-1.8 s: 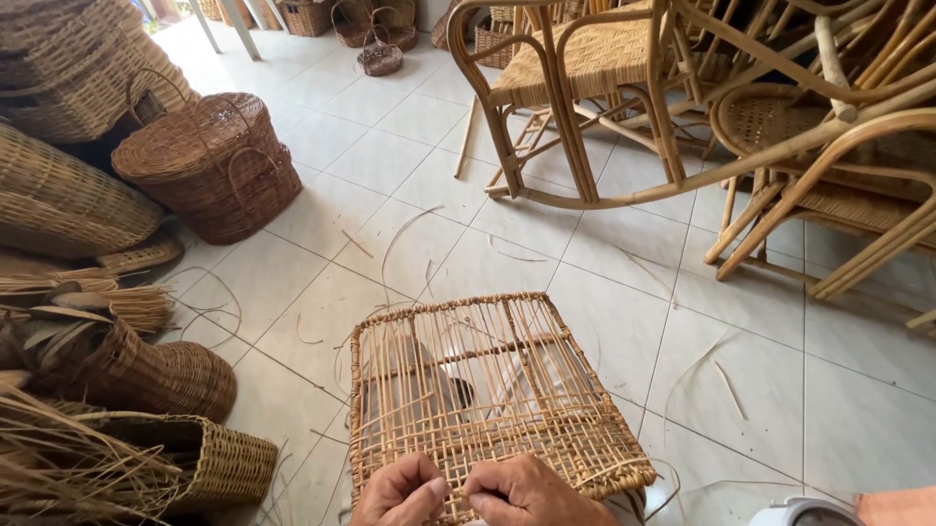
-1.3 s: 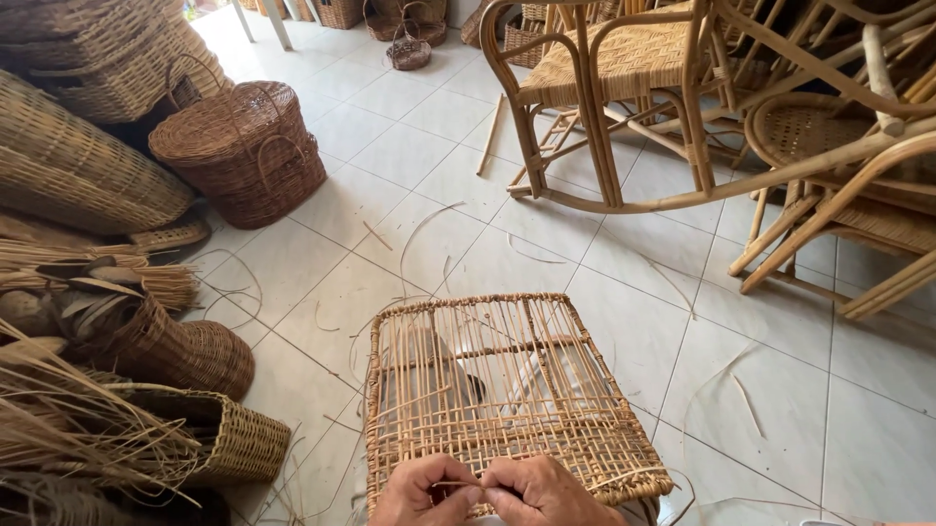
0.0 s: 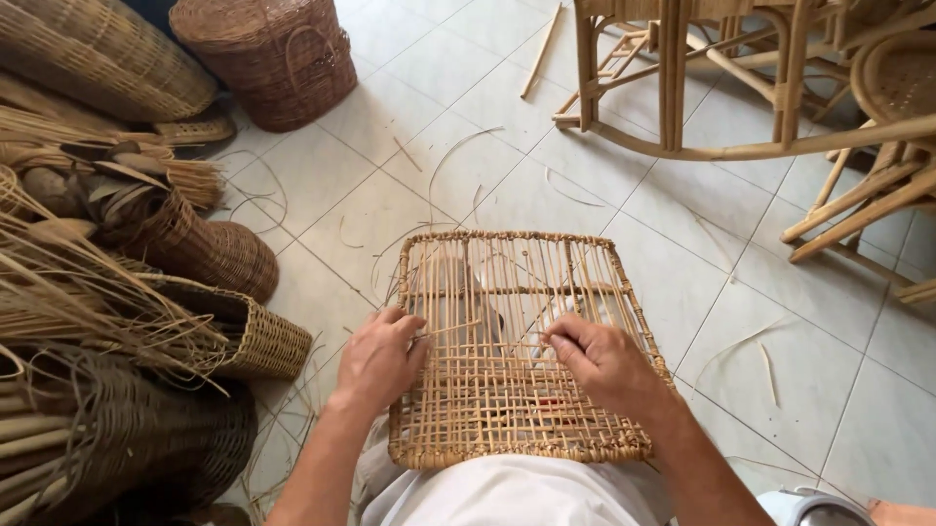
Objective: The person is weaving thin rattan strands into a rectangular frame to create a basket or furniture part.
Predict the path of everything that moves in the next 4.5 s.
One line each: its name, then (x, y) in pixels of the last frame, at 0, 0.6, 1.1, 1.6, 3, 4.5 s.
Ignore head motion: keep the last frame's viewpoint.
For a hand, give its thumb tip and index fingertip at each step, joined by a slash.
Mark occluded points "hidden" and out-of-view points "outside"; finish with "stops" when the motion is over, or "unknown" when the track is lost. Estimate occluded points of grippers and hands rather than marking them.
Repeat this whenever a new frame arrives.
thin rattan strand: (483, 333) (496, 324) (489, 328) (483, 338) (475, 351) (477, 352)
left hand: (423, 340)/(422, 325) (453, 340)/(446, 337) (472, 348)/(467, 347) (471, 350)/(470, 345) (474, 365)/(471, 349) (476, 365)/(473, 357)
right hand: (559, 340)/(543, 356) (535, 314)/(527, 326) (513, 326)/(506, 331) (504, 332)/(493, 335) (489, 330)/(484, 346) (490, 347)/(487, 362)

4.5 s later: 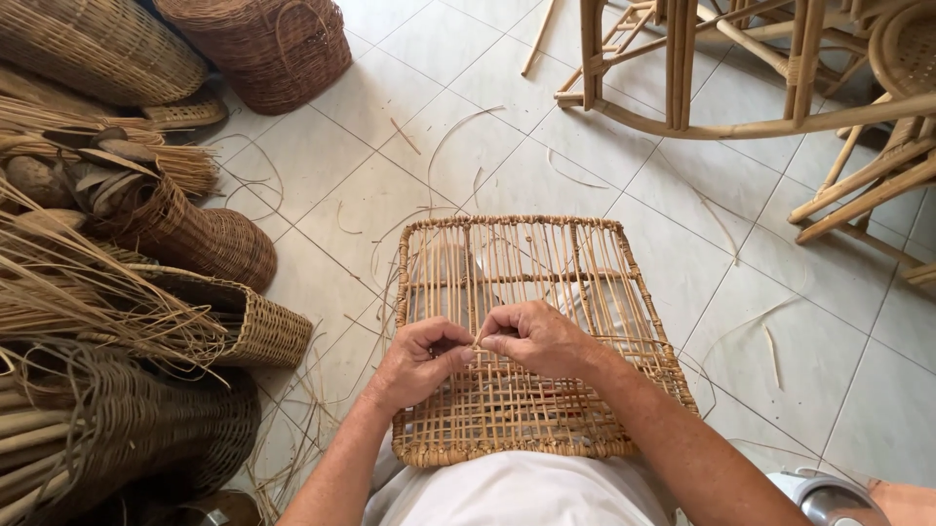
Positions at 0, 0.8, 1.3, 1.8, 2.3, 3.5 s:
left hand: (475, 355)/(473, 348) (476, 354)/(474, 348) (478, 362)/(476, 353) (473, 362)/(469, 358) (478, 363)/(472, 362) (463, 372)/(464, 367)
right hand: (490, 337)/(487, 353) (500, 342)/(501, 347) (497, 346)/(498, 352) (517, 345)/(517, 353) (806, 284)/(729, 254) (509, 346)/(508, 344)

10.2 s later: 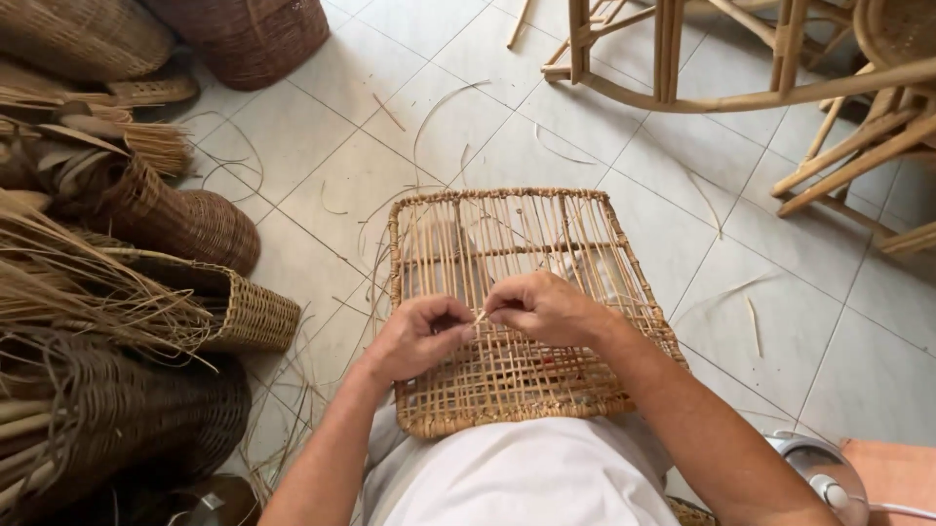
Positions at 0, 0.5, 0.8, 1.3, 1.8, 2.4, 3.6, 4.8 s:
rectangular woven rattan frame: (521, 307) (541, 299) stops
thin rattan strand: (478, 319) (488, 314) (488, 317) (472, 330) (469, 331) (462, 319) (450, 323) (474, 329)
left hand: (470, 334)/(469, 329) (482, 331)/(475, 304) (472, 326)/(470, 323) (470, 335)/(464, 335) (462, 334)/(459, 339) (455, 333)/(459, 328) (432, 340)/(434, 330) (456, 342)/(453, 341)
right hand: (496, 315)/(485, 322) (504, 313)/(503, 327) (504, 315)/(502, 328) (494, 330)/(483, 340) (493, 326)/(486, 343) (479, 324)/(476, 339) (477, 331)/(483, 337) (507, 336)/(501, 339)

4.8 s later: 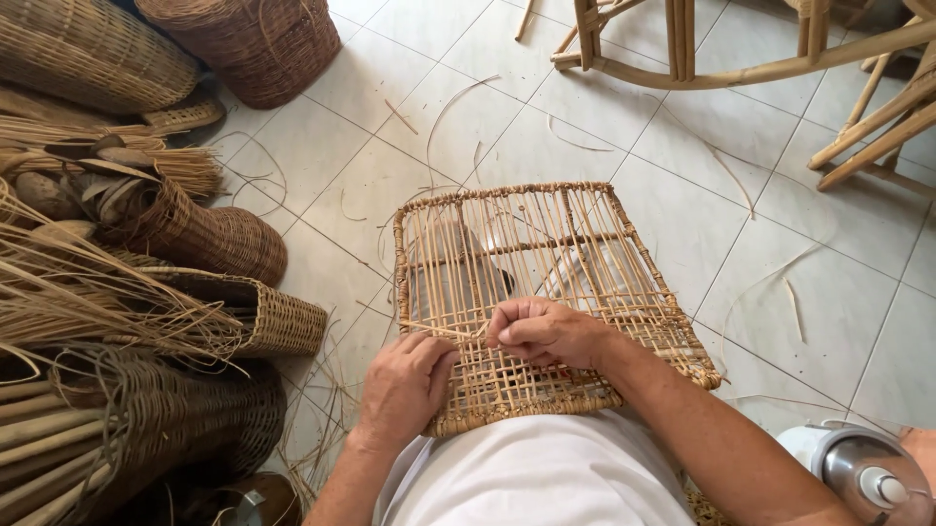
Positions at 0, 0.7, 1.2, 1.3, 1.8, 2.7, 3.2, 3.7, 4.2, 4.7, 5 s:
thin rattan strand: (468, 338) (473, 347) (479, 344) (478, 337) (476, 352) (472, 357) (470, 354) (469, 355) (467, 356) (474, 352) (480, 353)
left hand: (451, 351)/(449, 350) (478, 362)/(471, 356) (477, 348)/(465, 355) (480, 346)/(468, 335) (473, 365)/(469, 358) (467, 365)/(462, 363) (473, 367)/(466, 361) (459, 360)/(457, 358) (459, 361)/(454, 362) (467, 362)/(461, 369) (473, 361)/(469, 368)
right hand: (502, 343)/(496, 346) (491, 355)/(475, 355) (482, 362)/(477, 364) (481, 352)/(476, 358) (487, 353)/(488, 363) (485, 362)/(483, 363) (482, 356)/(482, 360) (485, 371)/(482, 359) (482, 366)/(474, 346) (483, 353)/(493, 347) (483, 358)/(488, 347)

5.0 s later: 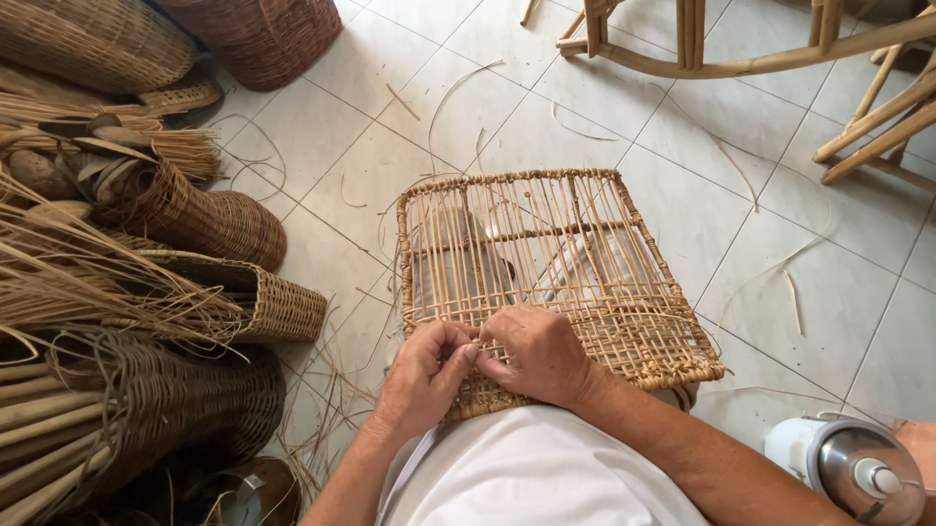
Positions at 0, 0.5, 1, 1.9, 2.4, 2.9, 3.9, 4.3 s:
thin rattan strand: (478, 343) (480, 340) (474, 352) (478, 346) (470, 344) (469, 341) (508, 354) (501, 363)
left hand: (471, 351)/(468, 358) (475, 351)/(469, 356) (462, 366)/(457, 365) (464, 361)/(465, 344) (460, 353)/(462, 346) (463, 355)/(467, 325) (504, 371)/(501, 356) (497, 374)/(482, 370)
right hand: (481, 347)/(486, 337) (481, 342)/(489, 334) (490, 349)/(490, 348) (496, 346)/(496, 357) (483, 351)/(475, 358) (479, 359)/(492, 366) (526, 357)/(528, 378) (514, 364)/(539, 382)

